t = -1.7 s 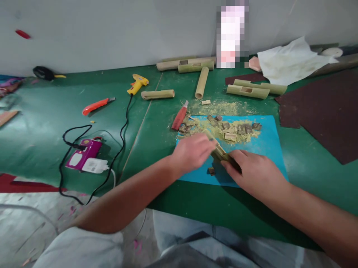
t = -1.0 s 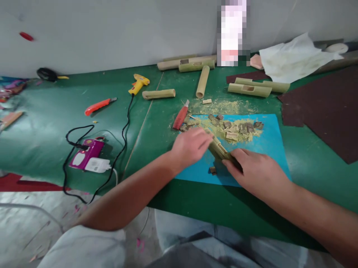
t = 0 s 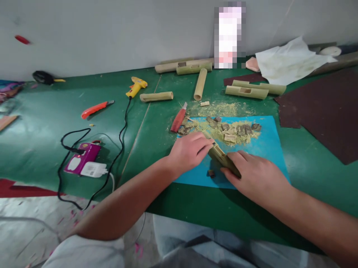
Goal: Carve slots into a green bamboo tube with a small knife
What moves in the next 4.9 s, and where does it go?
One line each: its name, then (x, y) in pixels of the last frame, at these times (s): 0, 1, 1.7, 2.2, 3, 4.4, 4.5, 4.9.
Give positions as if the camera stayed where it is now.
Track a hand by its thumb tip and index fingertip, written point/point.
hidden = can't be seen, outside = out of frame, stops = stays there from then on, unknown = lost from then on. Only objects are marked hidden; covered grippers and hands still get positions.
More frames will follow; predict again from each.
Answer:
small dark sandpaper piece: (213, 144) (220, 150) (203, 132) (205, 134) (221, 155) (207, 136) stops
left hand: (210, 143)/(213, 142) (214, 148)/(214, 147) (208, 139)/(207, 141) (211, 141)/(210, 144) (219, 155)/(219, 151) (210, 142)/(210, 143) (211, 144)/(212, 144) (207, 140)/(208, 140)

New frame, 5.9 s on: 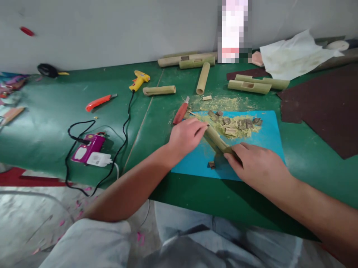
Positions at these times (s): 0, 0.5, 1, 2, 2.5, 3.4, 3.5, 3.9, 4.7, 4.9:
small dark sandpaper piece: (207, 127) (212, 131) (221, 142) (213, 131) (228, 149) (222, 139) (224, 144) (209, 123) (226, 148) (216, 132)
left hand: (212, 133)/(212, 134) (212, 132)/(212, 133) (215, 136)/(217, 135) (212, 133)/(214, 132) (222, 146)/(225, 144) (219, 139)/(220, 139) (220, 140)/(222, 140) (213, 130)/(213, 131) (218, 138)/(219, 138) (217, 135)/(217, 135)

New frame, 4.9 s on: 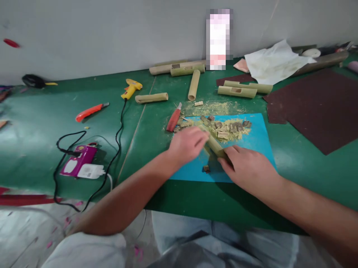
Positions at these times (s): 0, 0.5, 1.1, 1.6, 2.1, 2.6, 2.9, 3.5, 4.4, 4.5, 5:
small dark sandpaper piece: (208, 136) (202, 129) (201, 129) (218, 151) (215, 145) (202, 131) (202, 130) (199, 129) (204, 132) (217, 150) (209, 140)
left hand: (208, 138)/(209, 139) (207, 136)/(207, 136) (206, 136)/(207, 137) (211, 144)/(213, 144) (211, 142)/(211, 143) (200, 131)/(203, 129) (200, 131)/(204, 129) (198, 129)/(202, 126) (205, 139)/(208, 137) (211, 148)/(214, 144) (211, 150)/(214, 145)
right hand: (222, 158)/(227, 160) (222, 158)/(227, 160) (223, 157)/(227, 160) (223, 158)/(227, 161) (223, 158)/(228, 161) (223, 158)/(227, 159) (227, 167)/(233, 168) (217, 165)/(228, 163) (221, 164)/(229, 165) stops

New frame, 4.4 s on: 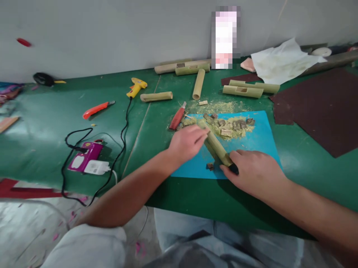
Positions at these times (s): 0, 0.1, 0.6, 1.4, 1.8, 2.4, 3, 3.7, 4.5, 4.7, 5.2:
small dark sandpaper piece: (208, 132) (221, 150) (213, 140) (222, 154) (212, 138) (208, 134) (210, 135) (225, 160) (224, 159) (212, 138) (225, 158)
left hand: (210, 139)/(211, 137) (215, 148)/(218, 144) (215, 150)/(217, 145) (217, 153)/(220, 150) (214, 149)/(217, 145) (211, 143)/(212, 139) (212, 143)/(214, 139) (218, 155)/(221, 152) (217, 157)/(220, 154) (214, 147)/(216, 143) (220, 160)/(223, 157)

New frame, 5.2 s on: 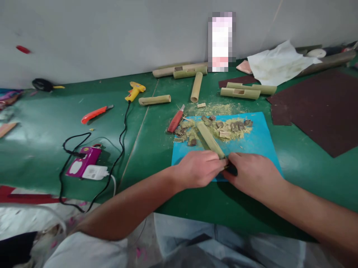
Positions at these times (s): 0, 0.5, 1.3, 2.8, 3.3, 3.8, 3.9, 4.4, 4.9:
small dark sandpaper piece: (225, 159) (215, 142) (214, 143) (212, 138) (221, 157) (222, 158) (221, 156) (220, 154) (226, 162)
left hand: (220, 161)/(223, 158) (214, 149)/(217, 146) (214, 149)/(217, 147) (214, 148)/(216, 144) (215, 154)/(220, 151) (217, 156)/(221, 152) (217, 154)/(221, 151) (215, 152)/(219, 147) (222, 171)/(229, 167)

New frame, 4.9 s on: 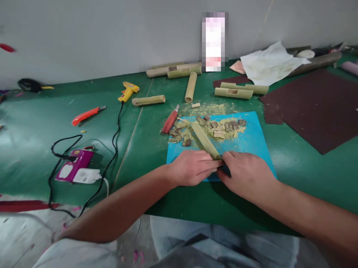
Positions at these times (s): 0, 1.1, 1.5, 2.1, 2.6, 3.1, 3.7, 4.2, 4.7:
small dark sandpaper piece: (220, 162) (215, 152) (205, 136) (205, 138) (217, 157) (205, 140) (218, 160) (220, 161) (203, 136)
left hand: (217, 171)/(223, 167) (210, 151)/(216, 147) (207, 148)/(211, 144) (206, 148)/(210, 143) (209, 153)/(215, 149) (204, 144)/(208, 140) (213, 159)/(217, 156) (214, 159)/(216, 157) (206, 147)/(208, 144)

